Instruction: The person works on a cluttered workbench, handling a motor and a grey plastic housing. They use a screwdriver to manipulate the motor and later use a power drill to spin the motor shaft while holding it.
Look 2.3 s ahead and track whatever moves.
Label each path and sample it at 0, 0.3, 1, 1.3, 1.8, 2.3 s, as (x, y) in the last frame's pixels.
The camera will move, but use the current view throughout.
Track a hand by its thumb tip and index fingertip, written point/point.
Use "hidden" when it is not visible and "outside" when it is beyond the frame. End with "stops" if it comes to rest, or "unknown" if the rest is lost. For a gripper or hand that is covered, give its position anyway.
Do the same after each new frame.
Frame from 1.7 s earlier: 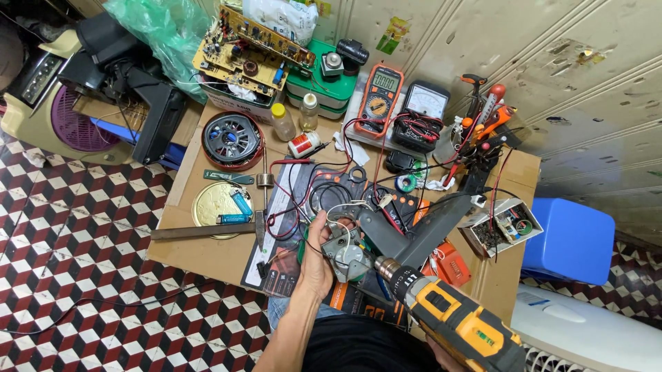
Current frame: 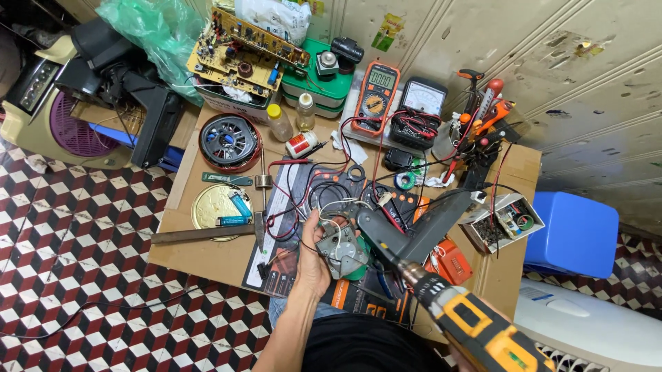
yellow and black power drill: hidden (501, 347) (454, 300) (460, 304) stops
grey metal motor with wires: (340, 251) (345, 256) (364, 260) (370, 253) (369, 249) (371, 248)
left hand: (312, 212)/(345, 219) (322, 214)/(355, 224) (337, 219)/(366, 227) (335, 218)/(364, 222) (331, 215)/(359, 215) (336, 212)/(362, 216)

